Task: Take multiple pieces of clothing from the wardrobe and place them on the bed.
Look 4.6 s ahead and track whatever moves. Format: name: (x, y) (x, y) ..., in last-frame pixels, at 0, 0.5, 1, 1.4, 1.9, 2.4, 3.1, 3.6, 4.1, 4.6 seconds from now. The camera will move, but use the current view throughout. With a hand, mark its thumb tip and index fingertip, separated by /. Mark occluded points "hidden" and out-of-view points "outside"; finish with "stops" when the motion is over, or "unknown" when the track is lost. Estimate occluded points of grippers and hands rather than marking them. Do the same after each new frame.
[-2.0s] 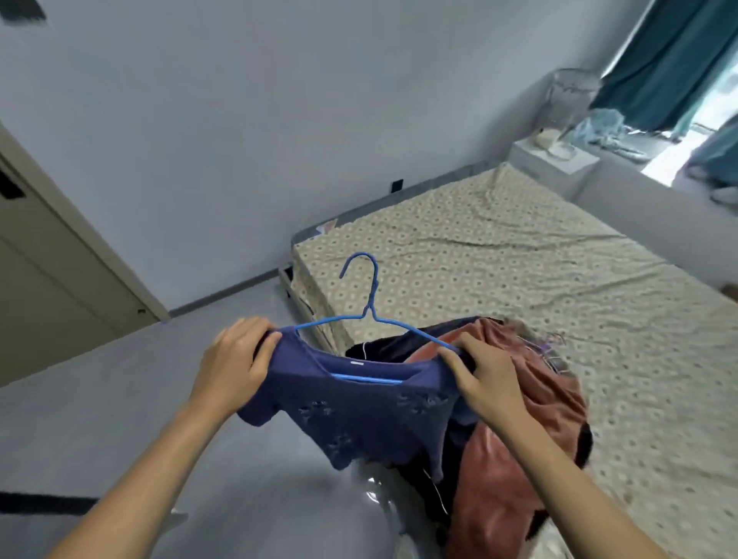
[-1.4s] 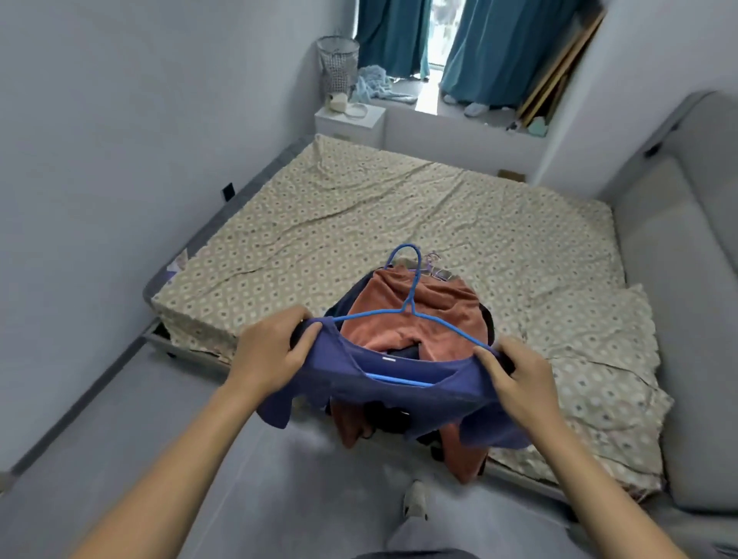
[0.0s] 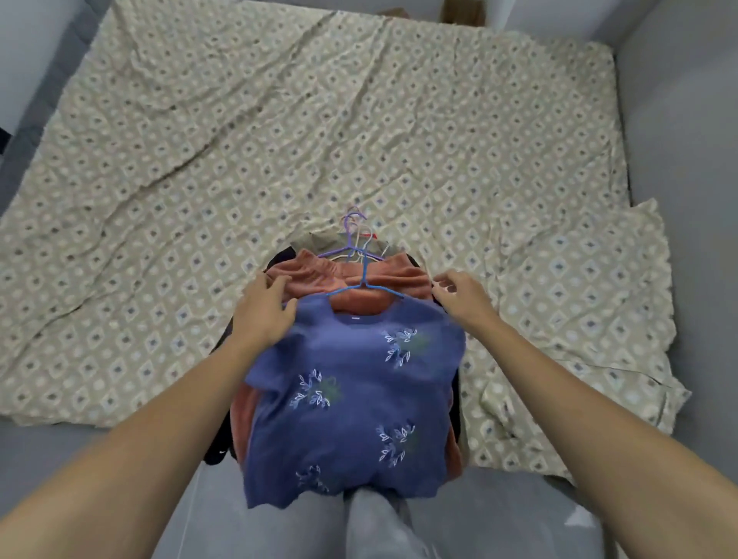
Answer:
blue floral T-shirt on a hanger: (352, 392) (328, 423) stops
left hand: (291, 305)/(285, 290) (75, 421)/(56, 387) outside unknown
right hand: (433, 292)/(434, 291) (182, 350)/(190, 316) outside unknown

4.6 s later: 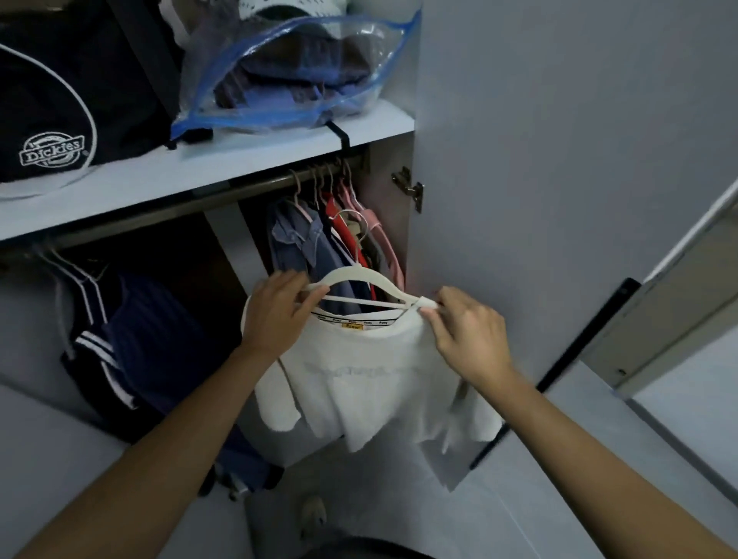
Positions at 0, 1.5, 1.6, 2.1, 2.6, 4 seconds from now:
white T-shirt on a hanger: (363, 375) outside outside outside hidden hidden

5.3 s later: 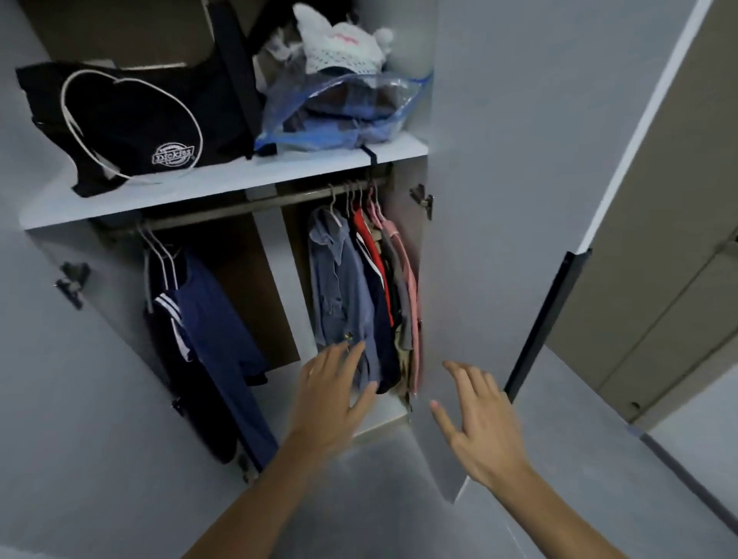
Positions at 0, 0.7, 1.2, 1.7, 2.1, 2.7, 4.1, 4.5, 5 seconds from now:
denim jacket on a hanger: (344, 294) (344, 294) (344, 294) (343, 295) (347, 297) (339, 297) (352, 327) (394, 415) outside
left hand: (372, 377)/(360, 343) (334, 276)/(321, 262) (329, 237)/(316, 226) (335, 215)/(328, 210) (335, 219)/(323, 214) (308, 221)/(303, 230) (316, 256)/(296, 272) (384, 330)/(355, 334) outside/(596, 521)
right hand: (434, 398)/(445, 367) (372, 288)/(380, 269) (344, 254)/(354, 239) (340, 245)/(352, 242) (360, 245)/(363, 242) (367, 230)/(373, 229) (399, 269)/(406, 276) (468, 382)/(473, 402) outside

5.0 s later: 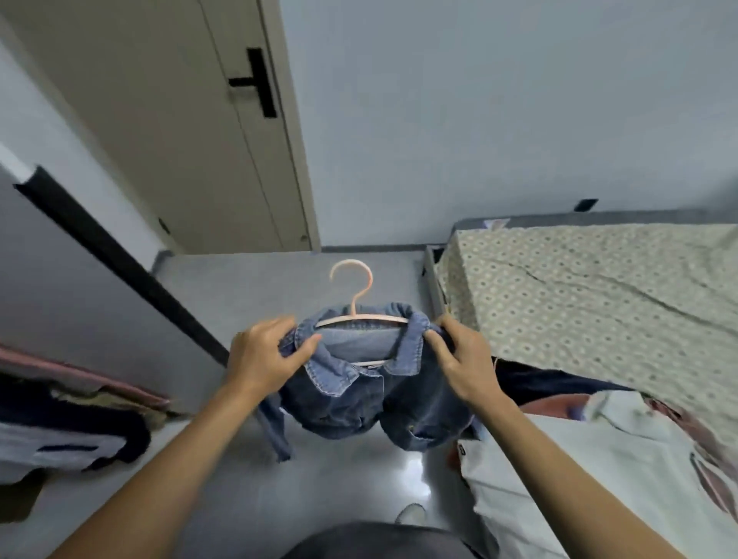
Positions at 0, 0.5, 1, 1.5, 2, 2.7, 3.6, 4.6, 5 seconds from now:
denim jacket on a hanger: (367, 386) (518, 351) (537, 352) (628, 420) outside (723, 486) hidden hidden hidden
left hand: (314, 333)/(282, 348) (491, 288)/(460, 282) (562, 290)/(529, 270) (698, 363)/(656, 335) outside (715, 330)/(704, 310) (188, 375)/(139, 353) outside outside
right hand: (427, 328)/(439, 344) (598, 352)/(597, 368) (636, 413)/(621, 435) outside outside outside (248, 330)/(237, 295) outside outside

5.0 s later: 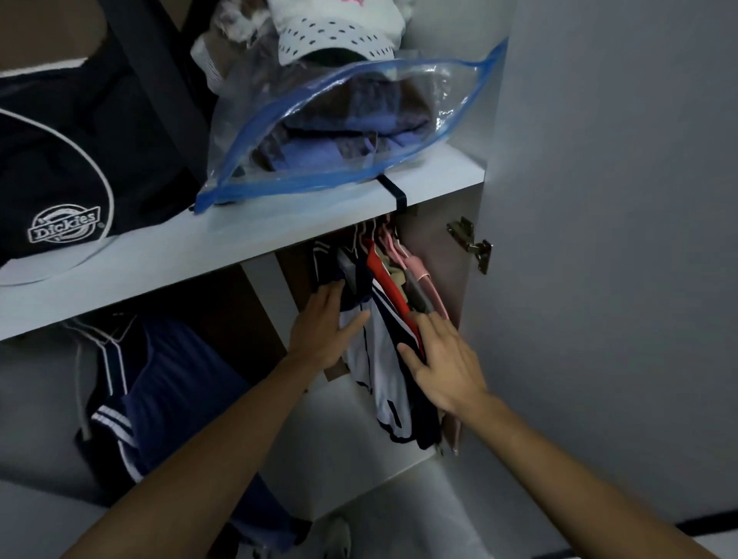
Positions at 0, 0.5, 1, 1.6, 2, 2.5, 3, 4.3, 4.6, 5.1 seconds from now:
white and navy track jacket on a hanger: (381, 357) (368, 353) (374, 345) (361, 353) (360, 350) (368, 379) (405, 459) hidden hidden hidden
left hand: (365, 309)/(341, 279) (367, 265)/(341, 237) (365, 262)/(343, 239) (312, 272)/(303, 287) (289, 267)/(289, 277) (313, 307)/(294, 327) (358, 378)/(330, 403) unknown
right hand: (403, 344)/(410, 319) (373, 311)/(383, 294) (409, 304)/(403, 295) (416, 290)/(407, 281) (399, 264)/(407, 272) (412, 315)/(418, 321) (468, 415)/(496, 434) unknown

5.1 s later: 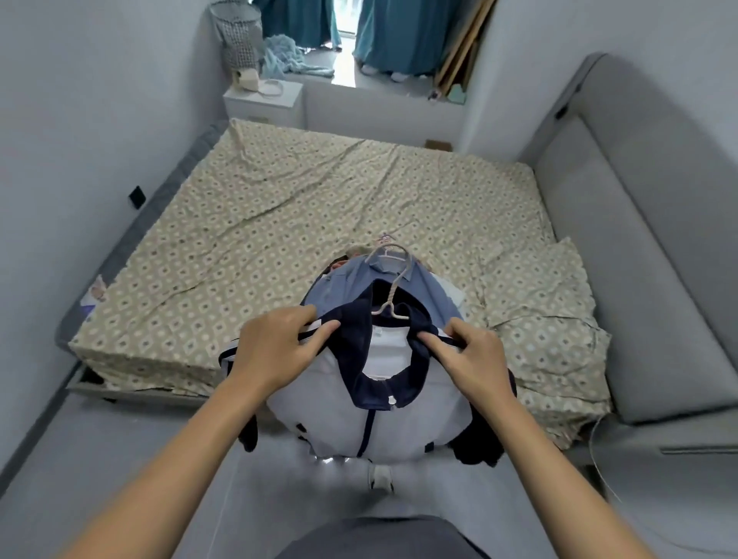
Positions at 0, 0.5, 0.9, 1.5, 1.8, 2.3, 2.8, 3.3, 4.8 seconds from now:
white and navy track jacket on a hanger: (371, 409) (402, 314) (397, 303) (381, 314) (381, 314) hidden hidden hidden hidden
left hand: (332, 322)/(295, 339) (385, 231)/(377, 237) (371, 221)/(363, 217) (255, 261)/(233, 254) (181, 414)/(122, 420) outside unknown
right hand: (423, 334)/(459, 352) (446, 245)/(467, 261) (430, 231)/(434, 233) (305, 231)/(300, 220) (222, 332)/(196, 317) outside unknown

